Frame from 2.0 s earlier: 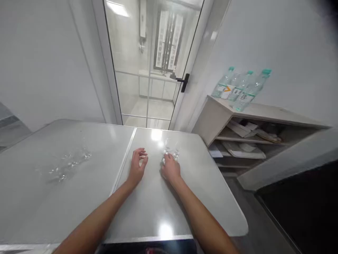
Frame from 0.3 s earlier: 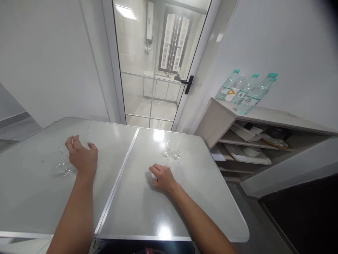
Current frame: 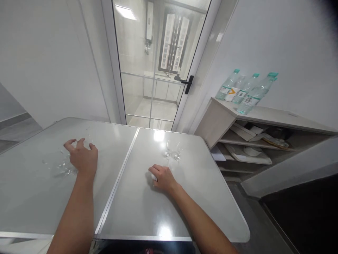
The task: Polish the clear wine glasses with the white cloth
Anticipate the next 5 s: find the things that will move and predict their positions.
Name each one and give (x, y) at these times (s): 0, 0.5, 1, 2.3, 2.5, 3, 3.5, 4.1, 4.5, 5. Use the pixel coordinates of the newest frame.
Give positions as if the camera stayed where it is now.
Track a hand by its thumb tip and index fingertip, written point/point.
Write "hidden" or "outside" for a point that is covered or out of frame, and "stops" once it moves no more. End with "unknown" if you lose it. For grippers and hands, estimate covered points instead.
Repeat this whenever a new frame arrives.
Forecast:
white cloth: (154, 177) (153, 176) (156, 184) (152, 170) (151, 177) (166, 153) (158, 163) (161, 160) (162, 164) (162, 164)
clear wine glass: hidden (104, 145) (144, 150) (138, 151) (139, 152) (156, 160) (156, 164) (158, 162) (159, 165) (160, 166)
left hand: (93, 146)/(87, 140) (106, 140)/(106, 140) (141, 151)/(141, 148) (145, 154)/(142, 156) (146, 156)/(142, 158) (153, 166)/(153, 162) (155, 171)/(153, 168) (155, 169)/(153, 160) (157, 169)/(147, 175) (155, 170)/(153, 171)
right hand: (157, 180)/(150, 175) (153, 176)/(146, 168) (154, 163)/(154, 164) (157, 172)/(153, 165) (153, 174)/(151, 169) (164, 163)/(161, 160) (162, 161)/(162, 148) (160, 161)/(160, 152) (159, 166)/(156, 157) (161, 161)/(158, 158)

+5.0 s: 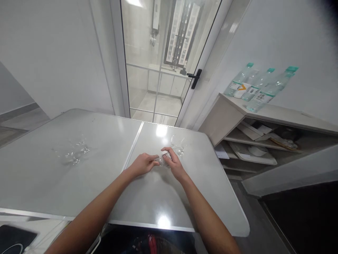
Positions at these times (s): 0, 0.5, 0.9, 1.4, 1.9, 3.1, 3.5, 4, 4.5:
white cloth: (166, 158) (168, 160) (166, 158) (170, 154) (174, 151) (173, 160) (170, 177) (166, 172) (166, 170)
clear wine glass: (163, 159) (165, 160) (163, 159) (165, 154) (166, 152) (164, 161) (162, 167) (164, 164) (164, 164)
left hand: (159, 163)/(157, 164) (161, 163)/(159, 159) (160, 158)/(149, 166) (157, 153)/(157, 162) (155, 155)/(155, 161) (156, 165)/(155, 162) (157, 171)/(151, 170) (157, 165)/(153, 165) (158, 165)/(154, 165)

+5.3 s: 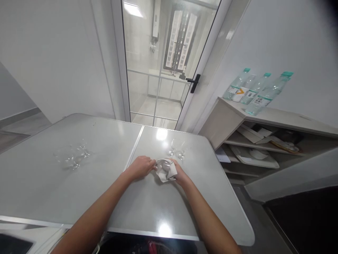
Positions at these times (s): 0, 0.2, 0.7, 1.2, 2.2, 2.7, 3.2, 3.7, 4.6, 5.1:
white cloth: (167, 173) (168, 173) (167, 168) (168, 166) (165, 168) (163, 176) (169, 159) (165, 163) (154, 179) (175, 182)
clear wine glass: (165, 167) (165, 166) (164, 166) (164, 163) (161, 155) (153, 163) (147, 158) (153, 164) (156, 159) (186, 160)
left hand: (156, 167)/(152, 168) (156, 167)/(151, 167) (153, 164)/(155, 167) (156, 161)/(156, 163) (160, 171)/(163, 174) (159, 160)/(159, 158) (150, 156)/(148, 152) (157, 165)/(157, 160) (162, 164)/(160, 152) (153, 155)/(154, 153)
right hand: (163, 165)/(160, 165) (162, 166)/(161, 168) (165, 166)/(160, 161) (166, 163)/(164, 159) (165, 166)/(162, 159) (154, 174)/(155, 175) (171, 157)/(169, 155) (163, 164)/(163, 158) (158, 182)/(155, 175) (179, 179)/(180, 172)

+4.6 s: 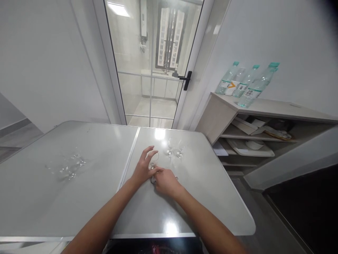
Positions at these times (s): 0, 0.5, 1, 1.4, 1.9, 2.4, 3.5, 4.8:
white cloth: (154, 180) (176, 181) (174, 177) (159, 170) (155, 166) (156, 169) (157, 169) hidden
clear wine glass: (154, 160) (184, 158) stops
clear wine glass: (78, 158) (78, 158) (78, 158) (78, 158) (78, 158) hidden (96, 148) (142, 152)
left hand: (160, 165)/(158, 152) (150, 157)/(151, 154) (150, 157)/(152, 155) (160, 166)/(163, 160) (147, 153)/(148, 154) (98, 145)/(76, 140) (100, 145)/(99, 143) (147, 156)/(143, 143)
right hand: (158, 183)/(154, 176) (179, 178)/(179, 170) (178, 176)/(178, 172) (163, 161)/(162, 164) (162, 163)/(162, 161) (161, 164)/(161, 162) (161, 168)/(160, 164) unknown

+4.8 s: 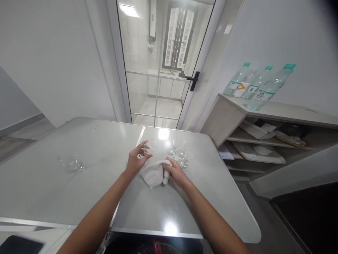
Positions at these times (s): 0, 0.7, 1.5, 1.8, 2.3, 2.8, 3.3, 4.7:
white cloth: hidden (162, 165) (166, 163) (169, 161) (165, 164) (164, 163) (162, 165) (171, 159)
clear wine glass: (147, 150) (159, 163) (163, 161) (165, 158) (163, 160) (162, 160) (160, 162) (169, 161)
left hand: (152, 154)/(148, 142) (157, 170)/(160, 159) (159, 167)/(161, 158) (155, 159)/(154, 157) (146, 152)/(146, 157) (147, 149)/(145, 156) (149, 151)/(147, 157) (159, 165)/(155, 172)

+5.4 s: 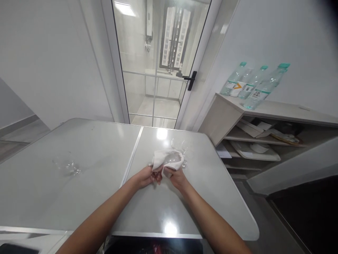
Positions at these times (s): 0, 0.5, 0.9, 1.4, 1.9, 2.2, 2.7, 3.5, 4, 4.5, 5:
white cloth: (167, 159) (173, 162) (169, 161) (170, 160) (158, 175) (160, 168) (159, 167) (165, 164) (153, 177) (154, 180) (162, 173)
clear wine glass: (172, 159) (171, 163) (168, 164) (164, 157) (154, 158) (154, 162) (154, 161) (155, 165) (150, 156) (159, 158) (173, 154)
left hand: (163, 167)/(160, 173) (160, 168)/(155, 171) (160, 167)/(156, 171) (163, 162)/(165, 162) (157, 158)/(159, 152) (159, 158)/(156, 152) (158, 160)/(155, 152) (162, 173)/(156, 156) (156, 158)/(151, 147) (162, 164)/(155, 148) (156, 157)/(155, 154)
right hand: (164, 168)/(163, 167) (166, 162)/(169, 157) (174, 154)/(172, 156) (170, 159)/(165, 158) (160, 164)/(156, 166) (154, 167)/(155, 164) (155, 169)/(154, 163) (157, 165)/(158, 163) (159, 181)/(152, 165) (161, 182)/(158, 168) (169, 177)/(168, 169)

